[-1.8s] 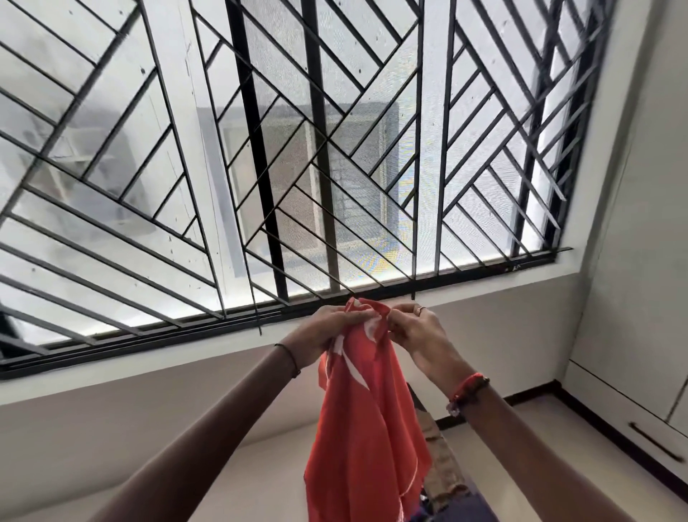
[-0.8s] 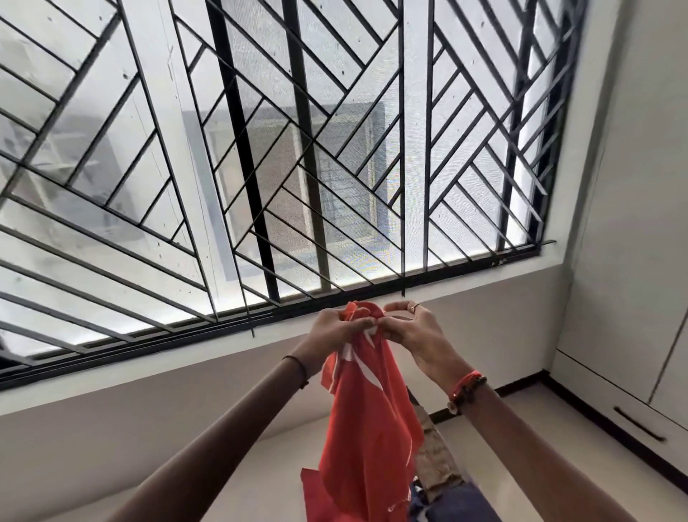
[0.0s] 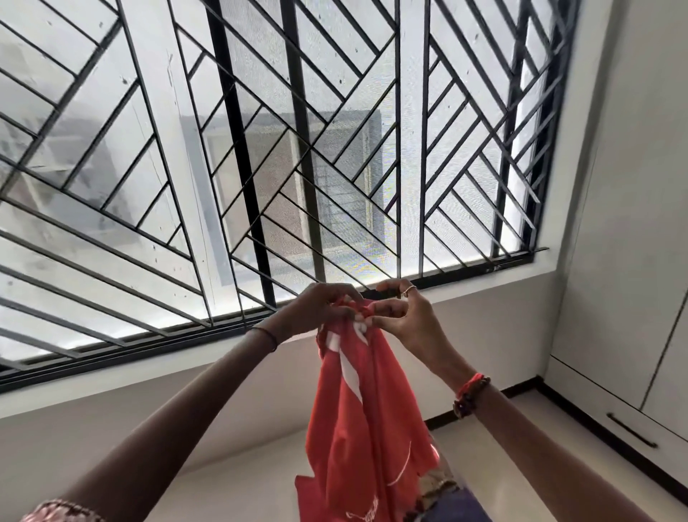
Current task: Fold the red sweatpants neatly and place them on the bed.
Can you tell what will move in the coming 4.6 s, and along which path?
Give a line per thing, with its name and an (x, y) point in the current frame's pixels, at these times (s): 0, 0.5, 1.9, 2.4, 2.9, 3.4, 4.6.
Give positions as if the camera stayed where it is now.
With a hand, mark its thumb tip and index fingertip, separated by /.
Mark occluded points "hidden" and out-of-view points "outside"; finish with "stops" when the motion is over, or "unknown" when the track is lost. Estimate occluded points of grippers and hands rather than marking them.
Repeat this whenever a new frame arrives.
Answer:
red polo shirt with white trim: (369, 425) (365, 414) (357, 407) (374, 406) (322, 411) (311, 423) (343, 357)
left hand: (361, 315)/(365, 306) (356, 285)/(366, 284) (352, 305)/(352, 281) (332, 319)/(338, 312) (339, 304)/(353, 298) (292, 309)/(309, 310) (267, 242)/(275, 247)
right hand: (368, 325)/(378, 293) (372, 298)/(388, 259) (365, 323)/(362, 308) (373, 323)/(378, 311) (381, 349)/(382, 316) (367, 373)/(349, 356) (384, 249)/(376, 249)

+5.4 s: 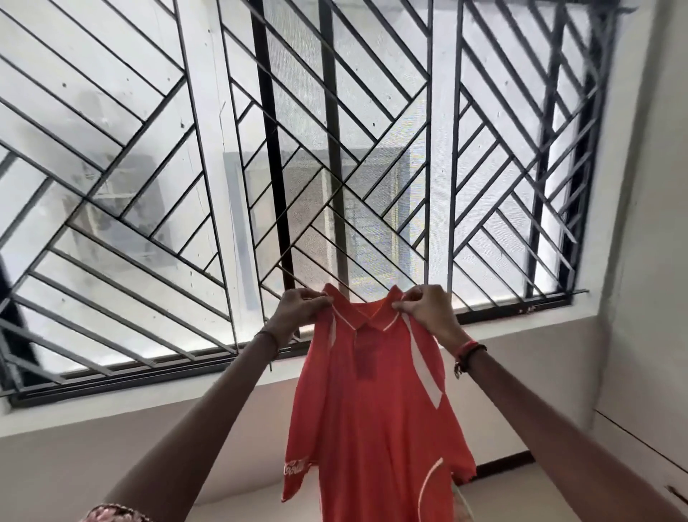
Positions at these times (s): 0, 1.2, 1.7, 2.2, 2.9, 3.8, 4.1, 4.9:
red polo shirt with white trim: (376, 420) (372, 425) (395, 411) (390, 397) (353, 362) (330, 375) (319, 385) (321, 405)
left hand: (332, 303)/(329, 303) (365, 324)/(361, 312) (384, 296)/(384, 293) (389, 266)/(372, 270) (335, 201)/(344, 207) (297, 220)/(310, 229) (263, 260)/(266, 275) (251, 292)/(253, 306)
right hand: (392, 305)/(399, 304) (361, 307)/(374, 309) (384, 292)/(388, 293) (410, 321)/(405, 321) (429, 380)/(416, 364) (388, 403)/(389, 406) (427, 350)/(421, 354) (426, 334)/(421, 331)

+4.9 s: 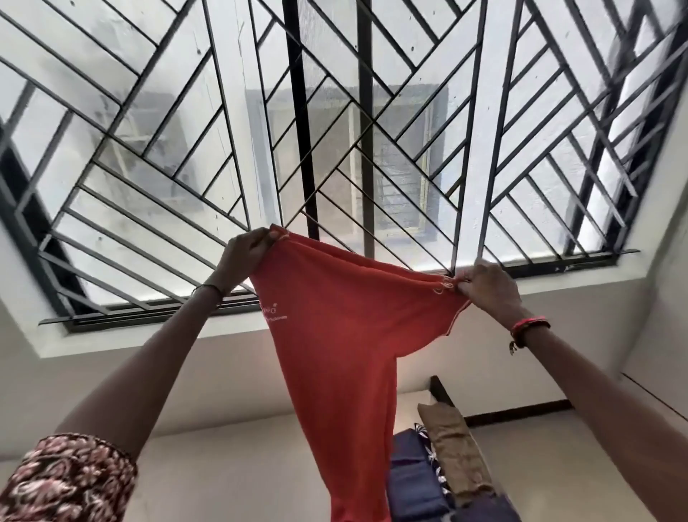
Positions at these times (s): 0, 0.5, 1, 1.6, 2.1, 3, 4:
red polo shirt with white trim: (344, 350) (284, 384) (258, 354) (265, 462) outside outside outside
left hand: (275, 234)/(277, 249) (234, 284)/(244, 294) (191, 282)/(196, 287) (175, 519)/(183, 503) outside outside outside
right hand: (457, 286)/(452, 283) (400, 331)/(387, 333) (329, 311)/(327, 302) (343, 470)/(334, 459) outside outside (259, 517)/(254, 516)

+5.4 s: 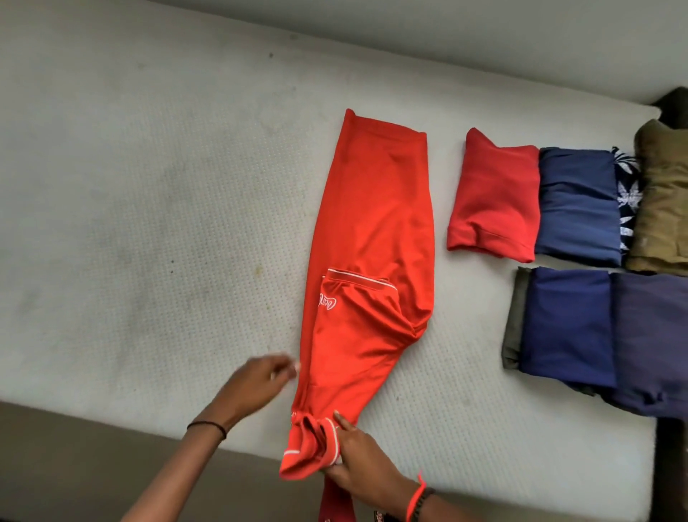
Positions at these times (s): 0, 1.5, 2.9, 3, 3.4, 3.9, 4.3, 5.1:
red polo shirt with white trim: (365, 280) (371, 251) (374, 296) (372, 288) (369, 281) stops
left hand: (303, 368)/(296, 383) (317, 345)/(304, 312) (349, 338)/(343, 335) (350, 307)/(343, 309) (342, 274)/(335, 271) (354, 318)/(355, 290) (354, 326)/(352, 297) (331, 344)/(352, 301)
right hand: (311, 460)/(306, 431) (363, 309)/(396, 287) (380, 357)/(383, 356) (386, 329)/(385, 325) (384, 294)/(384, 284) (367, 336)/(373, 302) (366, 341)/(371, 302) (411, 357)/(397, 314)

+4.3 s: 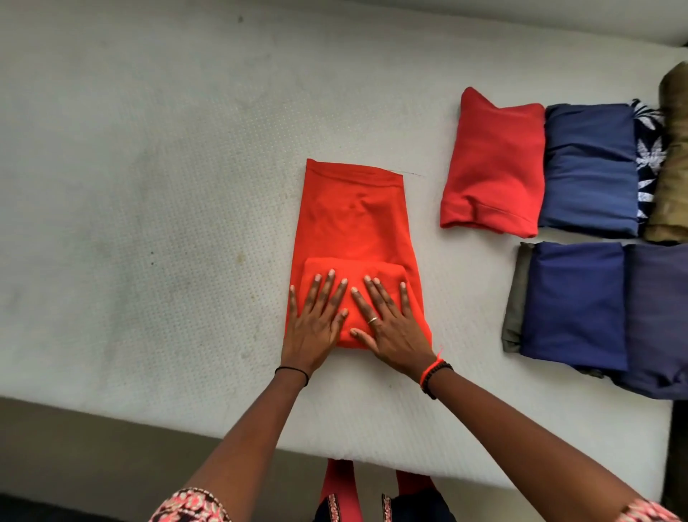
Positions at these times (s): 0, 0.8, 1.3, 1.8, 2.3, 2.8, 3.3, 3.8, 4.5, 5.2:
red polo shirt with white trim: (355, 258) (353, 263) (361, 261) (359, 245) (357, 244) (356, 240) (434, 285) (519, 213) (511, 153) (515, 155)
left hand: (341, 313)/(339, 283) (317, 333)/(337, 287) (316, 253)/(318, 241) (319, 200)/(323, 178) (336, 268)/(342, 287) (344, 230)/(354, 227) (420, 270)/(419, 266) (519, 197)/(508, 198) (496, 170)/(475, 153) (469, 218)/(432, 215)
right hand: (354, 329)/(359, 288) (403, 344)/(387, 299) (428, 271)/(417, 271) (386, 208)/(388, 188) (356, 220)/(371, 204) (369, 216)/(375, 213) (479, 280)/(434, 283) (564, 220)/(521, 216) (543, 171)/(545, 158) (553, 198)/(557, 208)

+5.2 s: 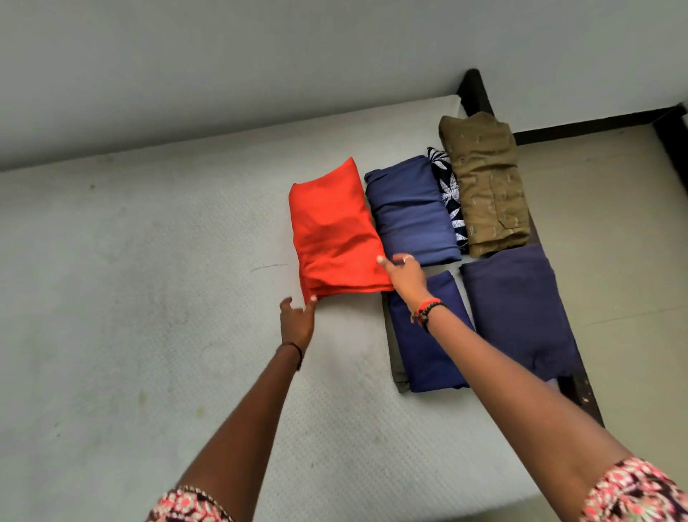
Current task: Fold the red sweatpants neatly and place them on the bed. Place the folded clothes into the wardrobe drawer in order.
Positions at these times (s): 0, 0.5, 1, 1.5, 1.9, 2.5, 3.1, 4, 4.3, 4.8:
folded dark purple clothes: (521, 310) (521, 310) (521, 310) (521, 310) (521, 310) (514, 310) (535, 322) outside outside outside
left hand: (316, 298)/(293, 301) (359, 382)/(354, 386) (407, 428)/(383, 417) (509, 406)/(515, 424) (534, 336)/(521, 337) (516, 288)/(462, 303) (549, 294)/(525, 288) outside outside unknown
right hand: (376, 258)/(391, 259) (404, 363)/(411, 360) (500, 421)/(501, 411) (595, 414)/(594, 405) (570, 334)/(579, 322) (538, 306)/(564, 279) (552, 314)/(556, 292) outside outside unknown

